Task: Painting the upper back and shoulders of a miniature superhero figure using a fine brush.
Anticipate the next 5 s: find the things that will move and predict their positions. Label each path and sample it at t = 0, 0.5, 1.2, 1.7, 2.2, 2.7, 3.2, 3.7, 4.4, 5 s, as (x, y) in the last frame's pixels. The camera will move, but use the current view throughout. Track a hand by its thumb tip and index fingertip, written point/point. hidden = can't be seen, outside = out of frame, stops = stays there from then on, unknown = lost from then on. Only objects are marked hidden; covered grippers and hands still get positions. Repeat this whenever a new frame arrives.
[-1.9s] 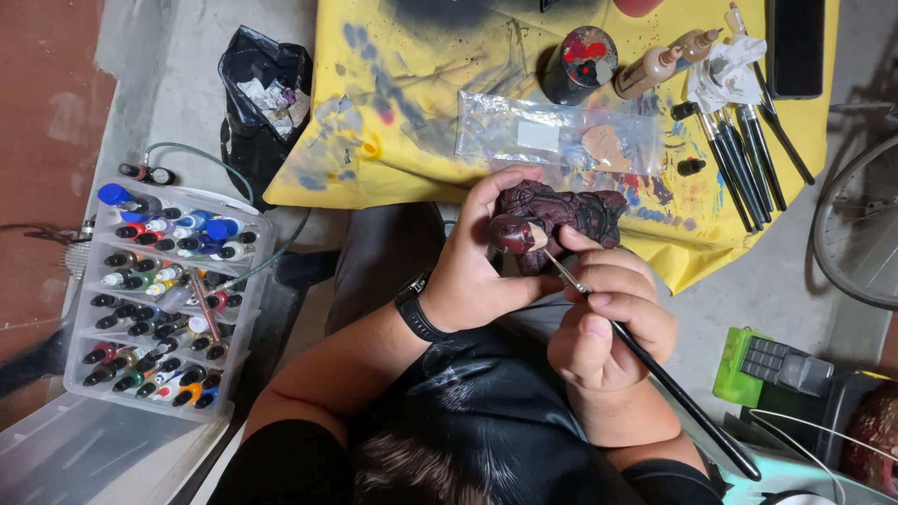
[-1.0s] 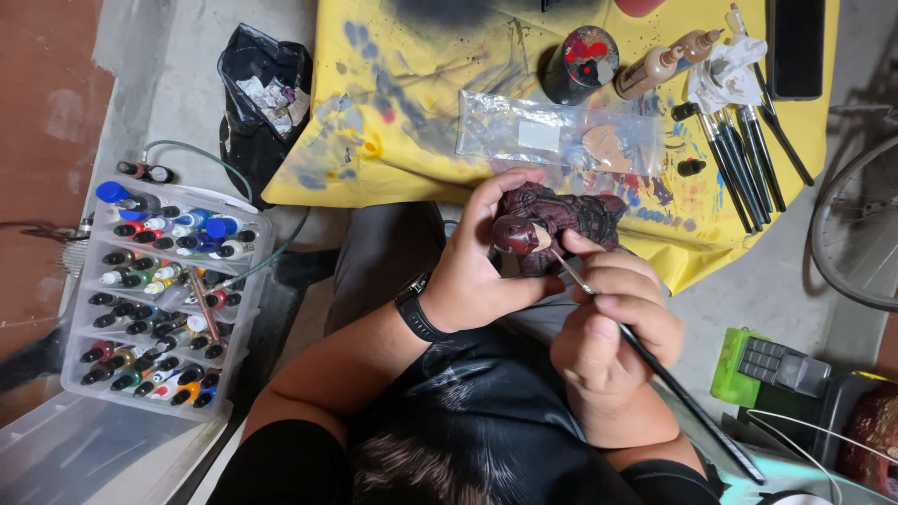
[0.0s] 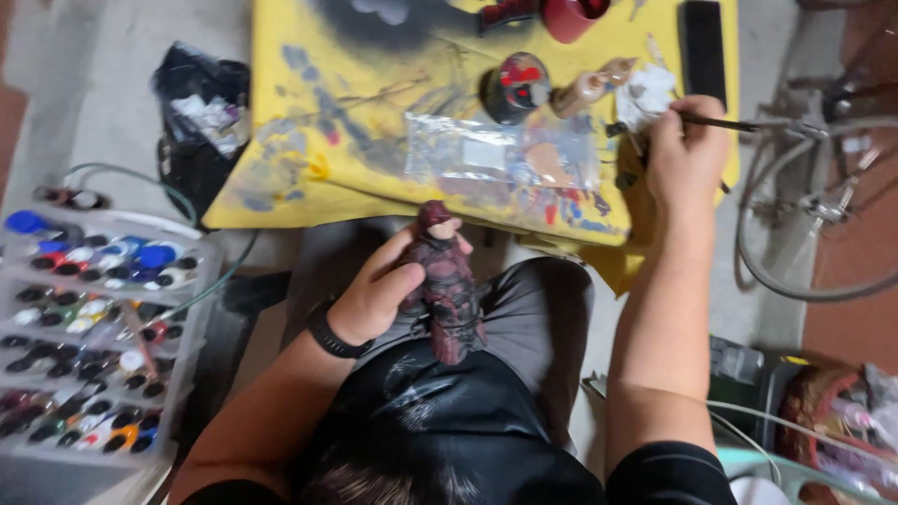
dark red superhero figure: (448, 285) (440, 284) (443, 276) (446, 273) (445, 279) (444, 283) (470, 299) (474, 307) stops
fine black-handled paintbrush: (699, 119) (705, 117) (747, 143) (728, 226) (644, 215) (653, 233) (598, 312) (585, 309) (593, 300) (593, 299)
left hand: (420, 269)/(455, 227) (423, 274)/(456, 235) (440, 280)/(460, 222) (447, 283)/(458, 217) (436, 277)/(453, 220) (432, 272)/(455, 226) (445, 277)/(478, 231) (443, 272)/(485, 237) (455, 276)/(493, 242) (454, 277)/(489, 242)
right hand: (672, 117)/(672, 108) (678, 112)/(674, 110) (726, 132)/(726, 129) (695, 197)/(707, 194) (613, 199)/(618, 194) (616, 212)/(620, 208) (559, 297)/(563, 287) (543, 280)/(551, 277) (543, 269)/(547, 266) (546, 269)/(549, 264)

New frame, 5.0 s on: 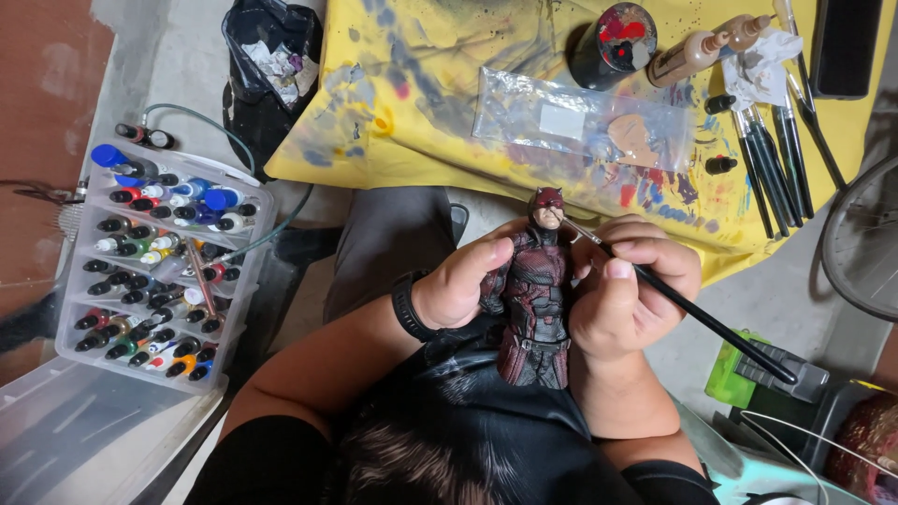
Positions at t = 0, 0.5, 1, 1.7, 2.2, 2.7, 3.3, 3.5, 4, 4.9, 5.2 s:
dark red superhero figure: (536, 290) (537, 290) (536, 291) (536, 292) (537, 290) (538, 291) (536, 291) (537, 290) (549, 284) (546, 274) (546, 274)
fine black-handled paintbrush: (675, 297) (674, 295) (673, 296) (674, 296) (675, 295) (675, 295) (674, 292) (677, 293) (690, 307) (660, 299) (659, 298)
left hand: (518, 254)/(560, 221) (520, 254)/(561, 221) (523, 254)/(560, 221) (520, 253)/(558, 220) (524, 257)/(561, 224) (521, 256)/(561, 224) (521, 253)/(563, 223) (525, 254)/(565, 223) (524, 255)/(557, 211) (539, 258)/(551, 209) (539, 256)/(550, 210)
right hand: (624, 258)/(627, 252) (618, 255)/(622, 249) (619, 257)/(624, 252) (626, 257)/(629, 254) (624, 256)/(628, 253) (626, 256)/(628, 253) (622, 254)/(626, 249) (626, 255)/(628, 252) (642, 275)/(652, 264) (613, 266)/(623, 259) (611, 263)/(620, 259)

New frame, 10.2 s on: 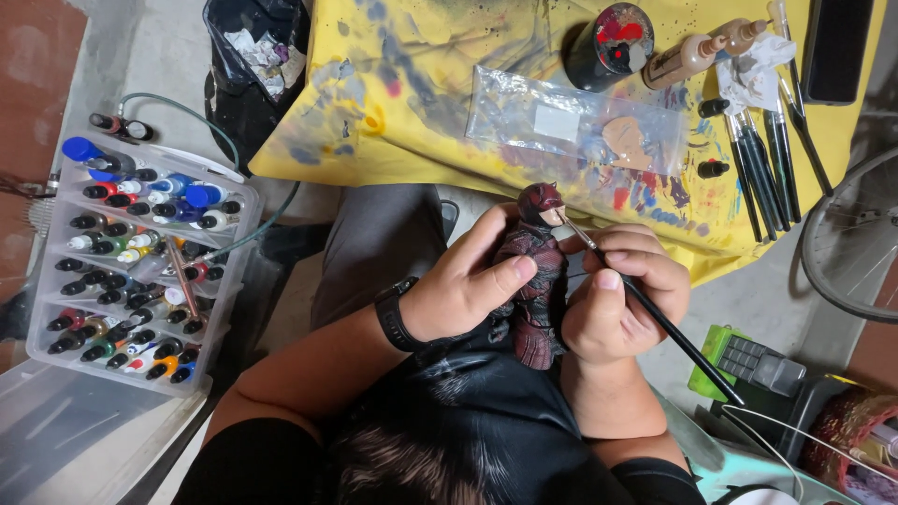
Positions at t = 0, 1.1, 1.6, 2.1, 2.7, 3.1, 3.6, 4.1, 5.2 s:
dark red superhero figure: (537, 278) (537, 278) (537, 279) (537, 279) (537, 278) (537, 278) (536, 280) (531, 280) (521, 253)
fine black-handled paintbrush: (650, 309) (650, 306) (649, 306) (649, 306) (650, 306) (650, 305) (658, 308) (658, 328) (636, 301)
left hand: (534, 259)/(546, 211) (531, 262)/(544, 212) (531, 262)/(544, 213) (532, 263)/(545, 213) (533, 260)/(545, 213) (534, 262)/(546, 213) (528, 262)/(547, 215) (520, 265)/(550, 218) (543, 270)/(512, 195)
right hand: (608, 270)/(617, 263) (611, 268)/(617, 261) (607, 270)/(614, 262) (611, 270)/(616, 261) (608, 269)/(615, 261) (613, 270)/(618, 262) (626, 282)/(629, 269) (617, 302)/(626, 290) (600, 271)/(609, 263)

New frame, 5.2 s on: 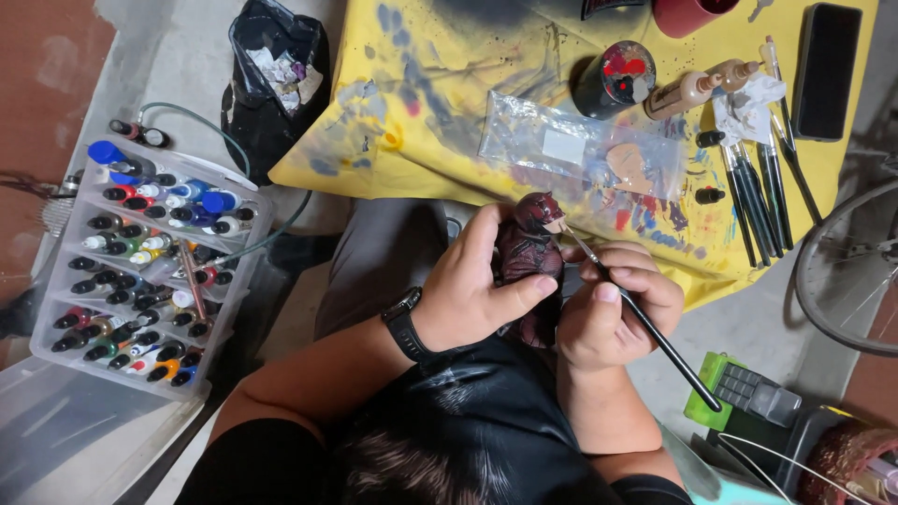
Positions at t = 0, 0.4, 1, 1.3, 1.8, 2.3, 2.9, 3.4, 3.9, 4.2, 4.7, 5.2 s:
fine black-handled paintbrush: (640, 316) (638, 314) (636, 312) (636, 312) (635, 313) (636, 312) (636, 312) (637, 312) (638, 313) (636, 312) (653, 322) (643, 361)
left hand: (552, 282)/(524, 212) (551, 284)/(524, 212) (552, 282)/(526, 210) (556, 283)/(529, 208) (555, 281)/(529, 206) (552, 281)/(525, 209) (554, 283)/(529, 208) (555, 283)/(529, 208) (554, 283)/(530, 208) (553, 282)/(530, 208) (542, 284)/(539, 214) (512, 276)/(560, 218)
right hand: (606, 285)/(614, 279) (604, 280)/(613, 276) (599, 280)/(610, 276) (599, 281)/(609, 275) (601, 280)/(612, 274) (600, 278)/(611, 275) (601, 281)/(611, 275) (604, 279)/(614, 274) (606, 280)/(616, 274) (606, 279)/(613, 273) (622, 295)/(625, 286) (602, 335)/(613, 328)

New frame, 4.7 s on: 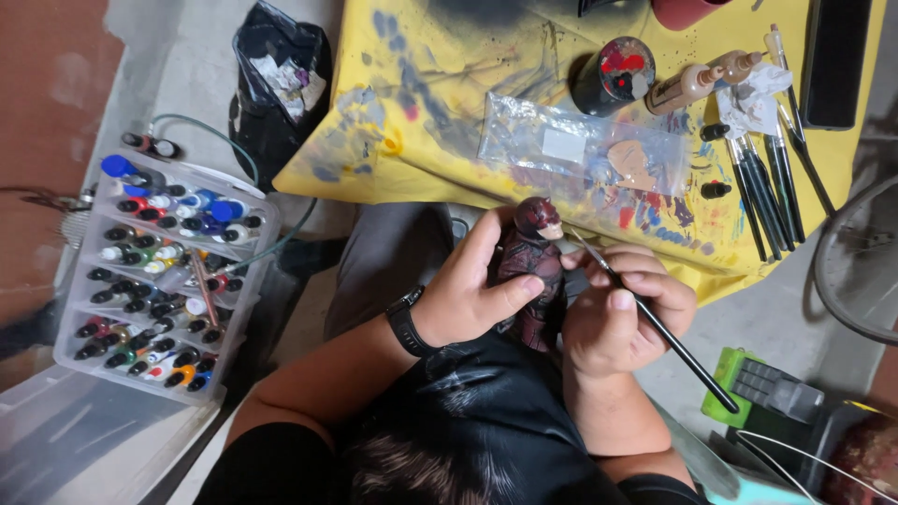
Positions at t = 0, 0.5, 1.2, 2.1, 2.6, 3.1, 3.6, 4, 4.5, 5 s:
dark red superhero figure: (533, 271) (529, 271) (570, 251) (565, 245) stops
fine black-handled paintbrush: (654, 320) (643, 360) (631, 368) (605, 355) stops
left hand: (541, 284)/(537, 214) (509, 277)/(557, 217) (520, 250)/(606, 221) (512, 238)/(607, 208) stops
right hand: (622, 293)/(626, 284) (601, 334)/(612, 328) (592, 324)/(607, 318) (564, 300)/(571, 290) (563, 299)/(573, 289) (566, 298)/(575, 288) stops

